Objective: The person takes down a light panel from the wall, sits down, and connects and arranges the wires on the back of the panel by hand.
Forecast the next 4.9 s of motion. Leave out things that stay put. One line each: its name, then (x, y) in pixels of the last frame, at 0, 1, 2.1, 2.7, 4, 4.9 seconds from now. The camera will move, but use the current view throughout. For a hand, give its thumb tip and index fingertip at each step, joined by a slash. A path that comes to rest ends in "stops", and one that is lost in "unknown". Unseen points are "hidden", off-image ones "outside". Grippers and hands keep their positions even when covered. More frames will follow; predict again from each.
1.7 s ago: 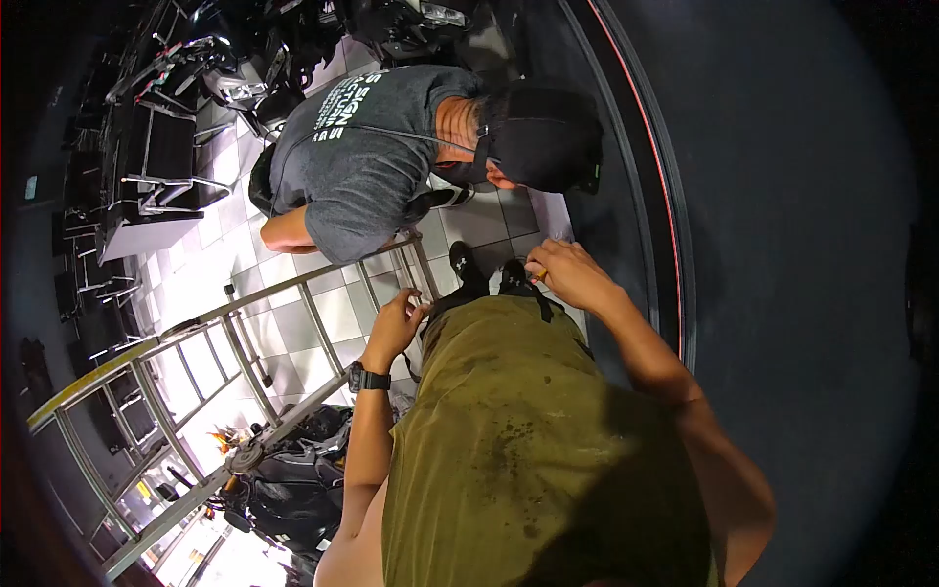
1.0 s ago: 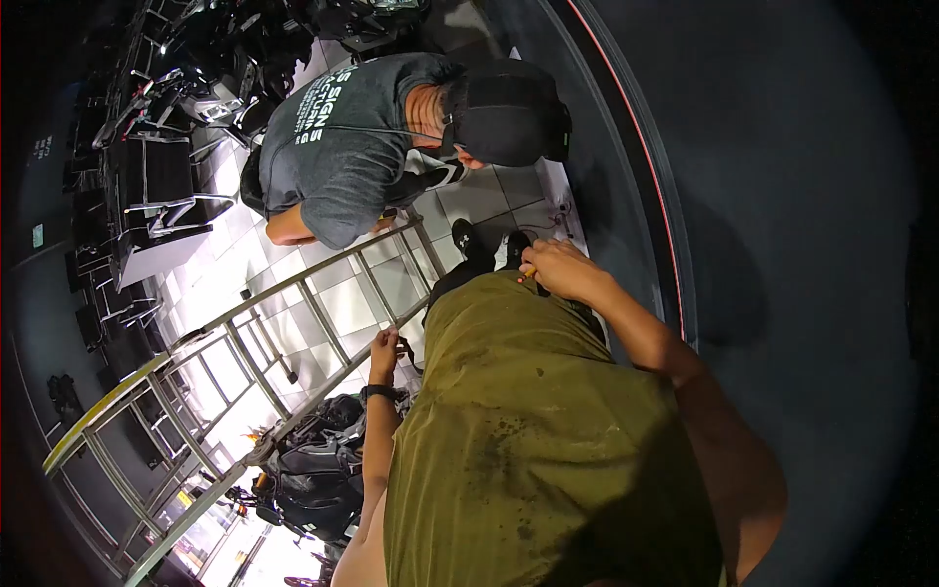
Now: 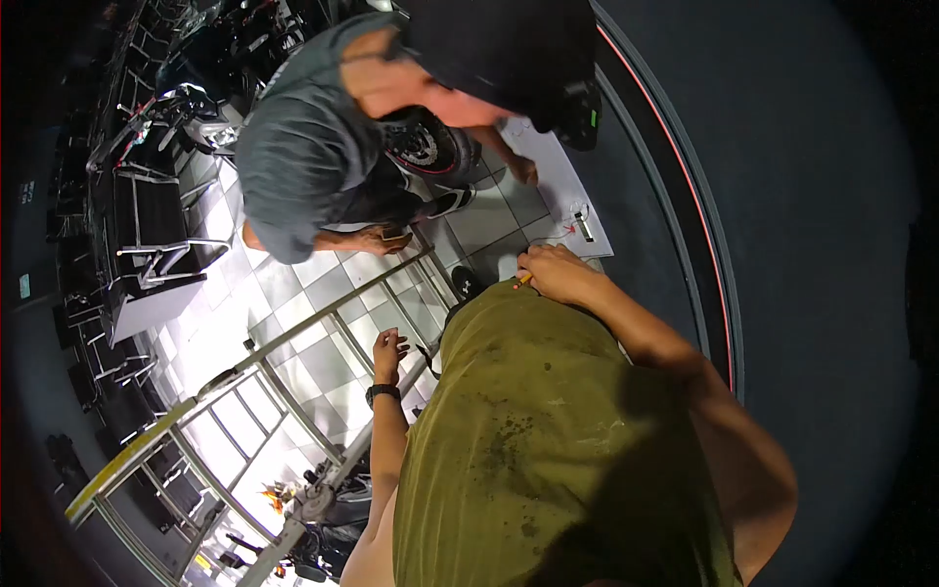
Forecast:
yellow pencil: (522, 279) (476, 291) (421, 263) (382, 144) hidden hidden
left hand: (394, 328)/(398, 330) (378, 320)/(382, 318) (363, 335)/(368, 334) (349, 292)/(355, 292) (200, 308)/(196, 311) (279, 294)/(292, 290)
right hand: (527, 277)/(525, 272) (484, 292)/(481, 284) (419, 264)/(424, 256) (378, 150)/(383, 146) (223, 290)/(225, 284) (239, 335)/(244, 333)

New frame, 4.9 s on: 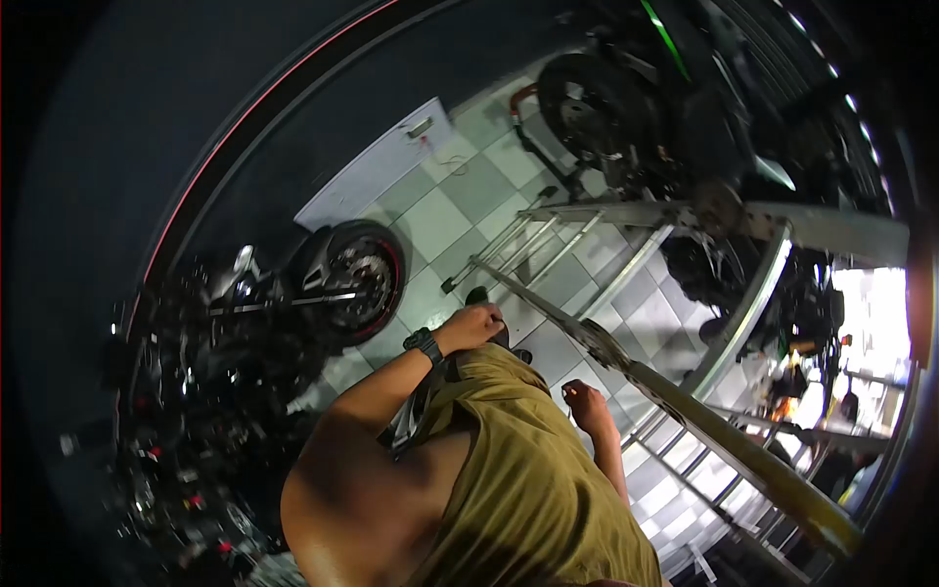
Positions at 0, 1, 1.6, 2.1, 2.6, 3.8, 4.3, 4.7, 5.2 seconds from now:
white LED light panel: (374, 166) (374, 166) (374, 166) (387, 159) (391, 169) (447, 66) outside (510, 72) (482, 253)
yellow pencil: hidden hidden hidden hidden hidden hidden (590, 207) (500, 246) (451, 390)
red and black panel wire: (436, 153) (436, 153) (436, 153) (435, 153) (437, 161) (528, 96) (605, 100) (535, 247) (476, 388)
left hand: (502, 327)/(498, 318) (405, 238)/(400, 232) (353, 164)/(347, 160) (368, 164)/(359, 155) (367, 173)/(364, 167) (382, 32)/(394, 23) outside outside (456, 77)/(466, 77)
right hand: (568, 393)/(567, 390) (526, 313)/(513, 310) (479, 270)/(478, 278) (472, 283)/(467, 295) (460, 271)/(454, 279) (546, 240)/(544, 236) (582, 210)/(610, 193) (491, 230)/(491, 227) (501, 417)/(500, 400)

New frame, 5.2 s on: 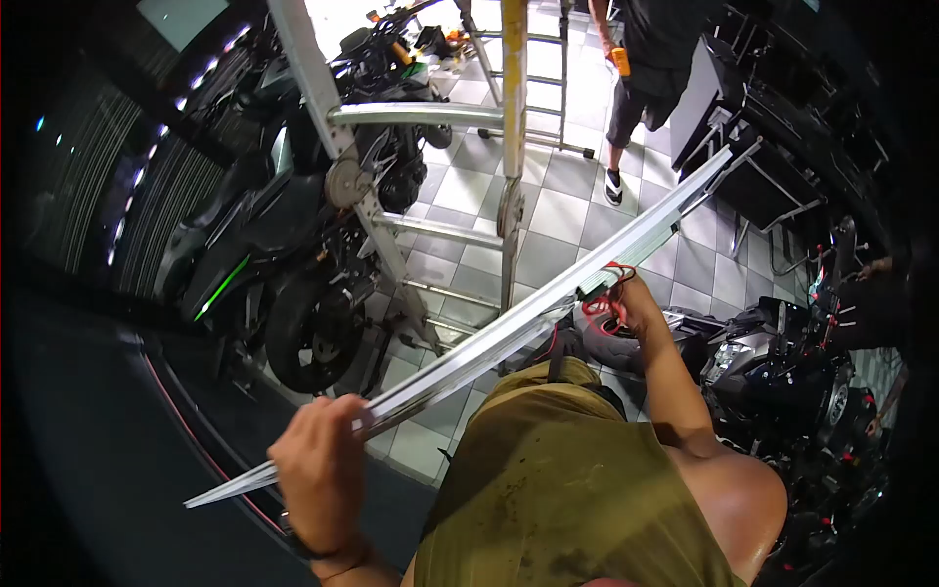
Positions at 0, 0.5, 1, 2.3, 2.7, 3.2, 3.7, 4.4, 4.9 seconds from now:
white LED light panel: (491, 340) (616, 179) (612, 118) (613, 68) (621, 46) (602, 34) (596, 22) (584, 1) outside
yellow pencil: (616, 313) (627, 207) (627, 143) (626, 82) (638, 56) (625, 51) (620, 36) (594, 3) outside
red and black panel wire: (605, 298) (626, 233) (614, 177) (607, 112) (623, 79) (612, 65) (599, 49) (577, 17) (528, 5)
left hand: (358, 422)/(356, 410) (550, 250)/(550, 238) (589, 169)/(585, 145) (603, 83)/(596, 73) (617, 54)/(610, 47) (605, 48)/(598, 42) (600, 32)/(592, 24) (588, 8)/outside outside
right hand: (611, 259)/(599, 269) (626, 198)/(619, 195) (619, 147)/(613, 146) (622, 81)/(622, 85) (635, 57)/(636, 59) (623, 52)/(624, 53) (617, 36)/(617, 37) (594, 3)/(592, 4) outside

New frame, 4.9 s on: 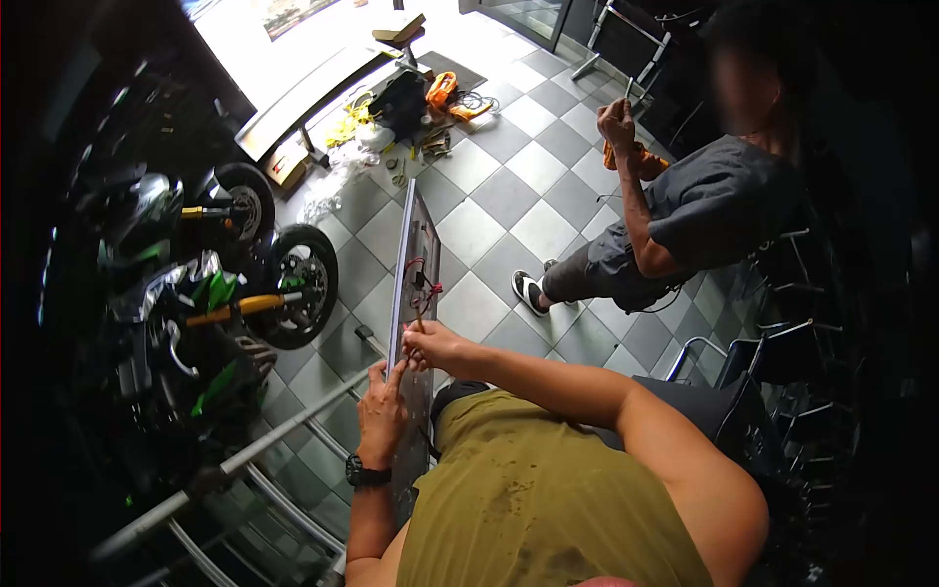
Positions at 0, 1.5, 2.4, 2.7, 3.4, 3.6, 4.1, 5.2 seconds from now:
white LED light panel: (415, 323) (317, 147) (313, 132) (309, 124) (296, 97) (295, 88) (299, 87) (318, 127)
yellow pencil: (415, 330) (278, 12) (451, 124) (433, 111) (387, 112) (354, 114) (346, 85) (357, 95)
red and black panel wire: (428, 301) (326, 140) (319, 125) (316, 118) (294, 91) (294, 82) (296, 86) (345, 101)
left hand: (391, 398)/(405, 358) (295, 198)/(296, 197) (289, 158)/(292, 157) (283, 148)/(285, 148) (263, 121)/(268, 118) (260, 114)/(266, 110) (264, 119)/(270, 113) (296, 162)/(302, 144)
right hand: (402, 335)/(405, 344) (270, 16)/outside (455, 126)/(462, 129) (430, 114)/(431, 121) (382, 115)/(378, 122) (353, 117)/(350, 117) (332, 96)/(336, 94) (350, 101)/(349, 104)

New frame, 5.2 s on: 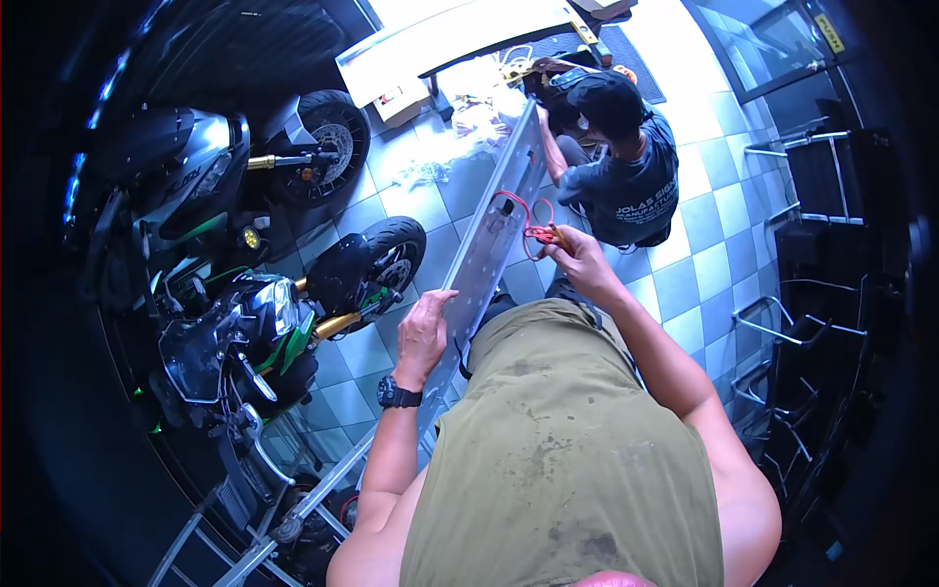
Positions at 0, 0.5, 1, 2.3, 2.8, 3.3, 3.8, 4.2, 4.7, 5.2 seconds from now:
white LED light panel: (481, 257) (466, 256) (465, 256) (443, 242) stops
yellow pencil: (558, 238) (576, 200) (535, 207) (494, 203) (487, 197) (492, 197) (485, 201) (487, 197) (485, 191) (492, 188)
red and black panel wire: (537, 233) (557, 204) (523, 209) (487, 210) (480, 204) (478, 204) (479, 207) (478, 206) (480, 208) (484, 197)
left hand: (438, 314)/(453, 292) (429, 288)/(439, 255) (449, 263)/(452, 247) (436, 244)/(431, 239) (485, 207)/(477, 198) (479, 206)/(477, 203) (477, 205)/(477, 205) (481, 210)/(475, 201) (486, 212)/(473, 195) (490, 209)/(488, 208)
right hand: (544, 246)/(539, 242) (560, 206)/(557, 208) (527, 213)/(526, 212) (490, 210)/(492, 211) (483, 203)/(482, 205) (485, 210)/(487, 207) (482, 208)/(482, 202) (480, 206)/(482, 201) (480, 200)/(481, 201) (484, 195)/(477, 190)

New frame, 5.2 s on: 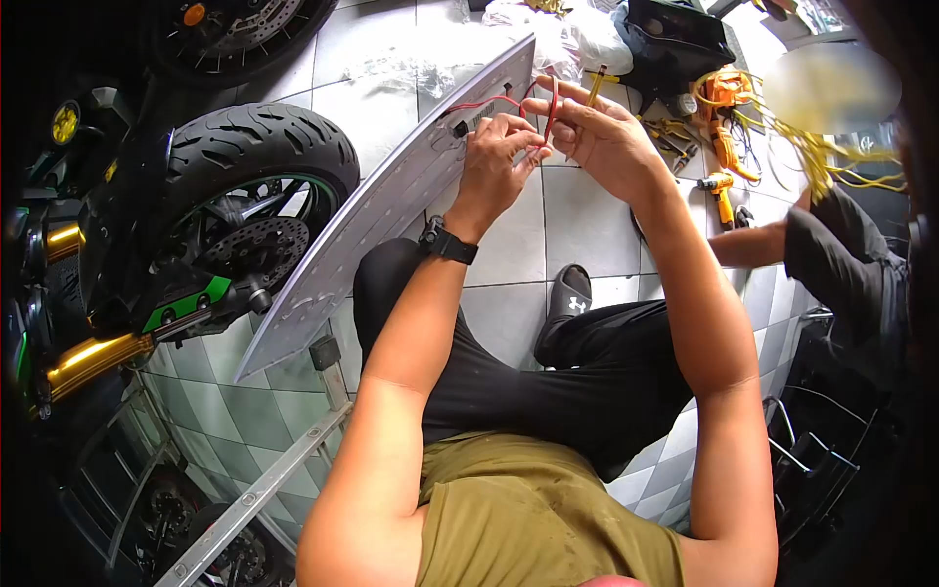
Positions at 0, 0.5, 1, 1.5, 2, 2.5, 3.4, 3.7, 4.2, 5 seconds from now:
yellow pencil: (596, 88) (578, 129) (755, 107) (639, 137) (567, 134) (736, 104) hidden hidden hidden hidden
red and black panel wire: (549, 110) (537, 142) (620, 115) (567, 97) (544, 129) (662, 118) (663, 198) (656, 220) (686, 163) (644, 233)
left hand: (545, 151)/(541, 146) (528, 114)/(542, 114) (553, 175)/(556, 177) (530, 118)/(545, 115) (563, 142)/(571, 127) (517, 170)/(530, 141) (516, 155)/(492, 154) (526, 151)/(520, 153) (510, 152)/(489, 126) (524, 132)/(518, 130)
right hand: (568, 97)/(543, 80) (545, 137)/(544, 138) (740, 87)/(731, 93) (636, 113)/(621, 104) (554, 144)/(559, 133) (711, 89)/(696, 90) unknown

